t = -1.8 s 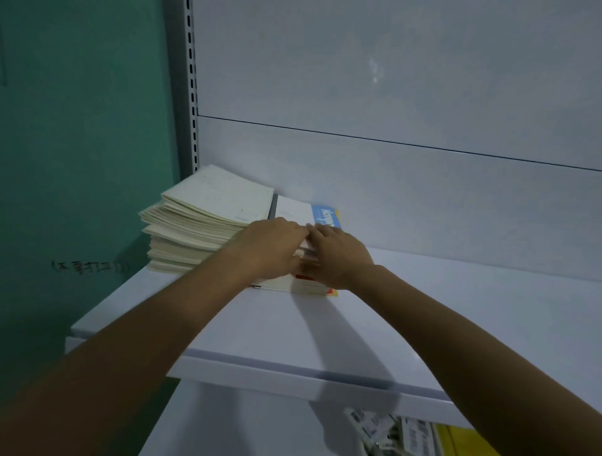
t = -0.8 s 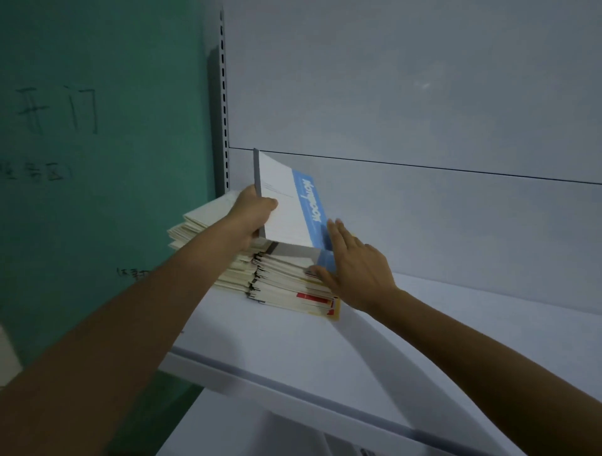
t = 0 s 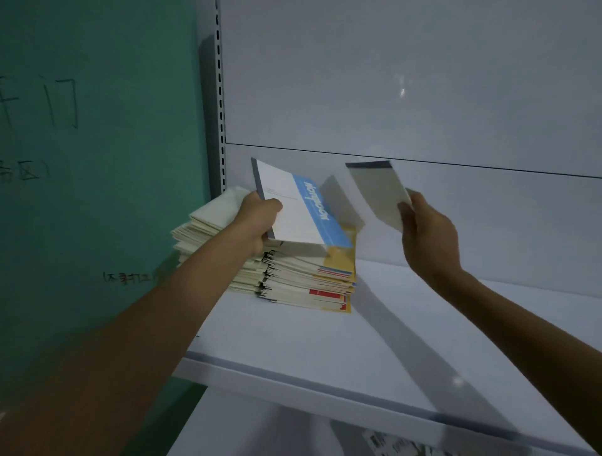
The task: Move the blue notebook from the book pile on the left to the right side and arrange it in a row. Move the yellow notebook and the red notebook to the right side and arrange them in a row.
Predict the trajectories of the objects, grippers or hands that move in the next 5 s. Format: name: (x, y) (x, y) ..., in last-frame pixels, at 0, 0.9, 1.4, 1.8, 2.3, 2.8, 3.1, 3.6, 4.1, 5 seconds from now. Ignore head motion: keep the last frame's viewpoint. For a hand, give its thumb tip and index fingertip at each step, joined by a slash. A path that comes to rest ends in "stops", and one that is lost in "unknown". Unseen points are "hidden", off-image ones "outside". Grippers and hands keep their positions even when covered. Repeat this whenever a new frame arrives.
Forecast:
blue and white notebook: (299, 206) (511, 286) outside outside outside outside outside outside outside outside
left hand: (279, 204)/(280, 196) (478, 285)/(480, 273) outside outside outside outside outside outside outside (391, 383)/(363, 335)
right hand: (405, 204)/(400, 191) (551, 315)/(558, 320) outside outside outside outside outside outside outside (407, 355)/(396, 312)

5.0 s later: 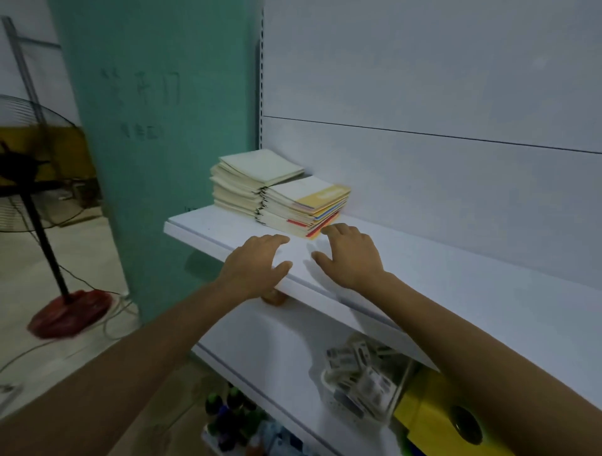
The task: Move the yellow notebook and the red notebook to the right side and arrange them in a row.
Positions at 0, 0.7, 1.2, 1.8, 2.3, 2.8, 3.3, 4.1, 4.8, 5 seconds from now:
yellow and white notebook: (309, 192) (314, 195) (315, 196) (306, 183) (299, 176) (276, 198) (312, 200) (495, 308) (520, 297) (511, 294)
red and white notebook: hidden hidden (294, 174) (294, 174) (294, 174) (315, 200) (345, 191) outside outside outside
left hand: (291, 258)/(288, 233) (274, 217)/(276, 218) (261, 175)/(279, 205) (269, 156)/(283, 174) (265, 169)/(273, 166) (244, 188)/(247, 182) (272, 189)/(278, 185) (462, 301)/(465, 288) (497, 280)/(500, 274) (491, 276)/(494, 271)
right hand: (312, 250)/(322, 229) (282, 198)/(297, 199) (284, 192)/(289, 190) (271, 200)/(275, 188) (318, 177)/(321, 174) (312, 199)/(317, 211) (344, 184)/(348, 185) outside outside outside

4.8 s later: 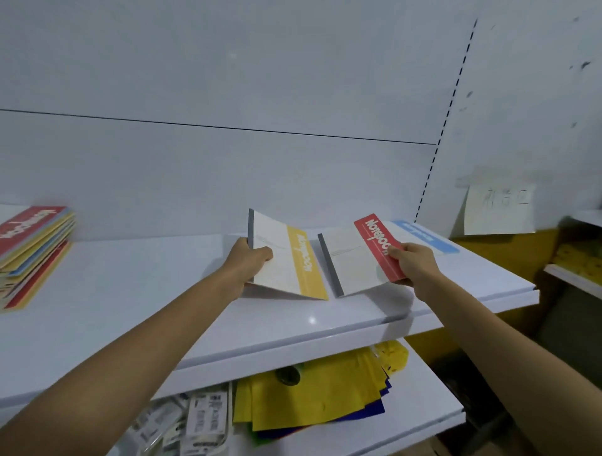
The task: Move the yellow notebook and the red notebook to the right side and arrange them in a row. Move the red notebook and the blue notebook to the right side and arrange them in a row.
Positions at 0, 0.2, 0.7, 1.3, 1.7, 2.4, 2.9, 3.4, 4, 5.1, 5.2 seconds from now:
yellow and white notebook: (285, 258) (279, 256) (264, 253) stops
red and white notebook: (362, 257) (351, 254) (335, 248) (338, 244) (339, 243) (320, 243) stops
red and white notebook: (19, 226) (19, 226) (19, 226) (19, 226) (19, 226) (19, 226) (19, 226) (19, 226) (6, 236) outside outside
left hand: (267, 255)/(267, 247) (262, 251)/(262, 246) (248, 247)/(238, 240) (299, 258)/(282, 244) (300, 261)/(280, 247) (211, 271)/(193, 240) outside outside outside outside outside
right hand: (388, 246)/(390, 247) (374, 242)/(378, 244) (360, 239)/(365, 237) (324, 255)/(327, 243) (325, 254)/(326, 245) (260, 254)/(258, 233) (10, 298)/(41, 268) outside outside outside outside

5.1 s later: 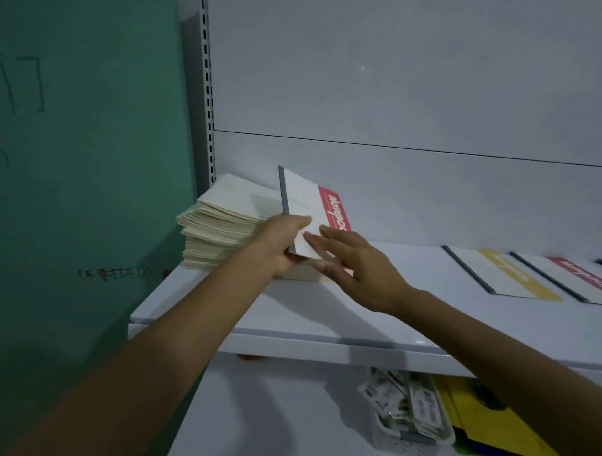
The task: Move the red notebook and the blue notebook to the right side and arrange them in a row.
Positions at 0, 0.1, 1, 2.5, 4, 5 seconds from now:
red and white notebook: (315, 212) (312, 216) (301, 214) outside (542, 279) (561, 279)
blue and white notebook: hidden hidden (360, 182) outside outside outside
left hand: (313, 217)/(317, 216) (299, 223)/(303, 214) (280, 217)/(284, 205) outside (581, 277)/(547, 252) outside
right hand: (317, 258)/(306, 238) (334, 222)/(321, 230) (372, 183)/(384, 183) outside outside outside

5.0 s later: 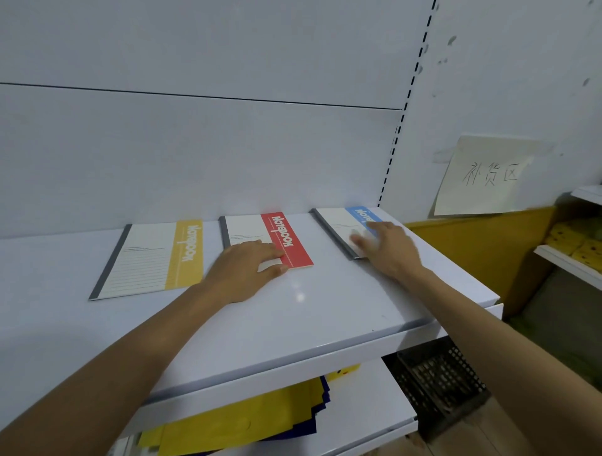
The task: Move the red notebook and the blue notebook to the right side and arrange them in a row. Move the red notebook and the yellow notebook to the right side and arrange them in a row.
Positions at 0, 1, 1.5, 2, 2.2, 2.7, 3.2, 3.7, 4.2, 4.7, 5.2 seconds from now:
red and white notebook: (265, 240) (245, 241) stops
left hand: (284, 263)/(285, 247) (261, 268)/(263, 250) outside outside outside outside outside outside unknown
right hand: (354, 233)/(369, 220) (335, 240)/(350, 230) (61, 302)/(92, 262) outside outside outside outside outside outside outside outside

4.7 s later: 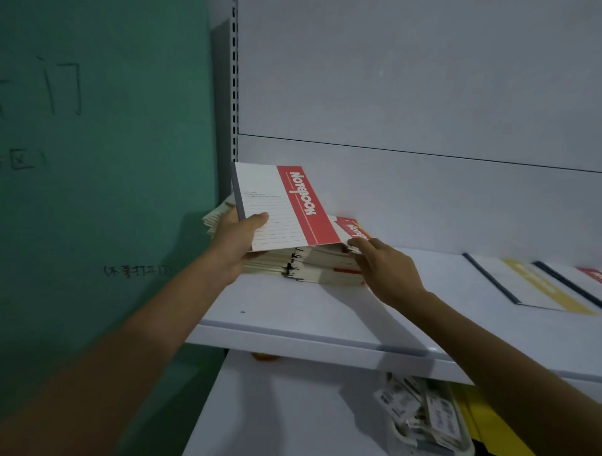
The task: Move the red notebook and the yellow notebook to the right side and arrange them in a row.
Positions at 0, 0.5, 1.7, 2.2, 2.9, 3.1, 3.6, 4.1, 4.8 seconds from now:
red and white notebook: (282, 207) (281, 212) (288, 205) (289, 213) (340, 217) (365, 217) (539, 253) outside outside
left hand: (267, 214)/(266, 203) (267, 219)/(265, 207) (274, 216)/(272, 209) (276, 224)/(274, 217) (315, 201)/(325, 206) (351, 227)/(350, 211) (517, 267)/(519, 253) outside outside
right hand: (354, 255)/(349, 239) (334, 255)/(334, 241) (357, 230)/(352, 227) (351, 257)/(336, 236) (335, 253)/(322, 230) (359, 253)/(363, 235) outside/(599, 278) outside outside

